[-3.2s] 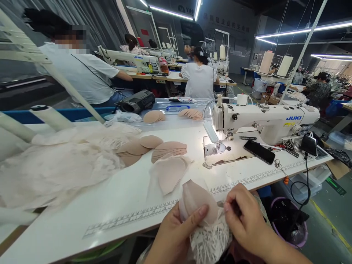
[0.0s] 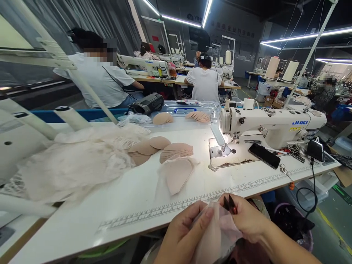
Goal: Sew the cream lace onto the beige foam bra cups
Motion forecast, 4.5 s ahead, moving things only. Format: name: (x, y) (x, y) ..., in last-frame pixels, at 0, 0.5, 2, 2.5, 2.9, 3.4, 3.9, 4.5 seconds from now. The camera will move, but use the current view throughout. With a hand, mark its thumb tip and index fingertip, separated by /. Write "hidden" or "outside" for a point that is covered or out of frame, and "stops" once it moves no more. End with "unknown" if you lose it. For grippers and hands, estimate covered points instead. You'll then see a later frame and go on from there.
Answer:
beige foam bra cup with cream lace: (213, 233) (216, 234) (219, 240) (213, 234) (213, 234) (213, 162) (217, 163) (216, 161)
orange-handled thread snips: (230, 205) (230, 203) (234, 210) (233, 204) (233, 203) (225, 162) (227, 162) hidden
left hand: (217, 207)/(212, 227) (220, 207)/(214, 228) (217, 217)/(212, 223) (214, 223)/(219, 202) (211, 213)/(218, 213) (209, 155)/(213, 160) (213, 155)/(220, 160) (217, 150)/(224, 155)
right hand: (215, 228)/(220, 214) (219, 219)/(223, 214) (220, 214)/(222, 219) (213, 211)/(223, 214) (213, 207)/(220, 209) (219, 165)/(223, 169) (229, 164)/(224, 163) (232, 164)/(227, 164)

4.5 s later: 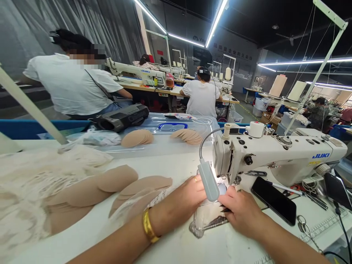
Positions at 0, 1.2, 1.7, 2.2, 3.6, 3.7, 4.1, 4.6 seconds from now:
beige foam bra cup with cream lace: (209, 210) (209, 204) (201, 225) outside (191, 242) (210, 249) (211, 209) (215, 208)
orange-handled thread snips: hidden hidden (240, 226) outside (268, 224) (268, 224) hidden hidden
left hand: (212, 194)/(222, 202) (207, 190)/(210, 199) unknown
right hand: (232, 210)/(225, 212) (230, 208)/(222, 206) (214, 237)/(219, 210) outside (227, 249)/(223, 252) (226, 221)/(222, 232) (233, 196)/(223, 194) (233, 199)/(221, 193)

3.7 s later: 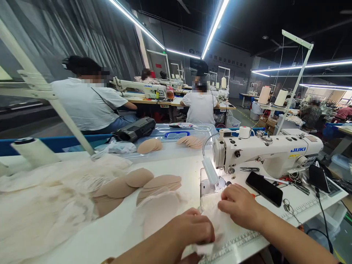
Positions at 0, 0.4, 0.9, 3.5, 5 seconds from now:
beige foam bra cup with cream lace: (212, 222) (212, 199) (215, 198) (213, 197) (211, 194)
left hand: (195, 256)/(204, 254) (197, 201)/(211, 203) (200, 198)/(216, 195) (201, 195)/(208, 201) (208, 196)/(211, 198)
right hand: (224, 205)/(221, 213) (230, 189)/(222, 188) (230, 192)/(221, 187) (230, 194)/(221, 197) (220, 197)/(220, 203)

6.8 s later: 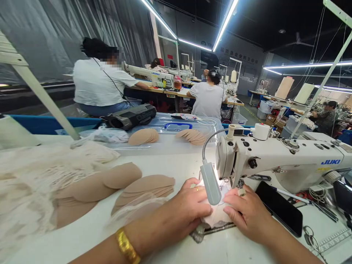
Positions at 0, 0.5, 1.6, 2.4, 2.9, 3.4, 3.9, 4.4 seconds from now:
beige foam bra cup with cream lace: (217, 210) (217, 210) (220, 209) (219, 209) (216, 207) (216, 205) (189, 247) outside
left hand: (201, 210)/(204, 222) (199, 212)/(205, 223) (199, 213)/(201, 223) (201, 211)/(209, 220) (204, 215)/(205, 226) (207, 218)/(211, 217) (209, 240)/(203, 238) outside
right hand: (227, 208)/(227, 213) (227, 208)/(229, 215) (232, 197)/(230, 196) (232, 200)/(228, 195) (227, 213)/(223, 214) (227, 212)/(224, 216) (235, 251)/(231, 257) outside

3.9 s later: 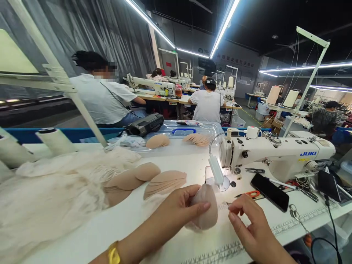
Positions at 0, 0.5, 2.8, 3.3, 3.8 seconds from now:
beige foam bra cup with cream lace: (202, 208) (209, 246) outside outside outside
left hand: (215, 202)/(211, 206) (218, 239)/(214, 233) unknown
right hand: (232, 212)/(230, 215) (235, 231)/(232, 242) outside (252, 209)/(249, 222) outside

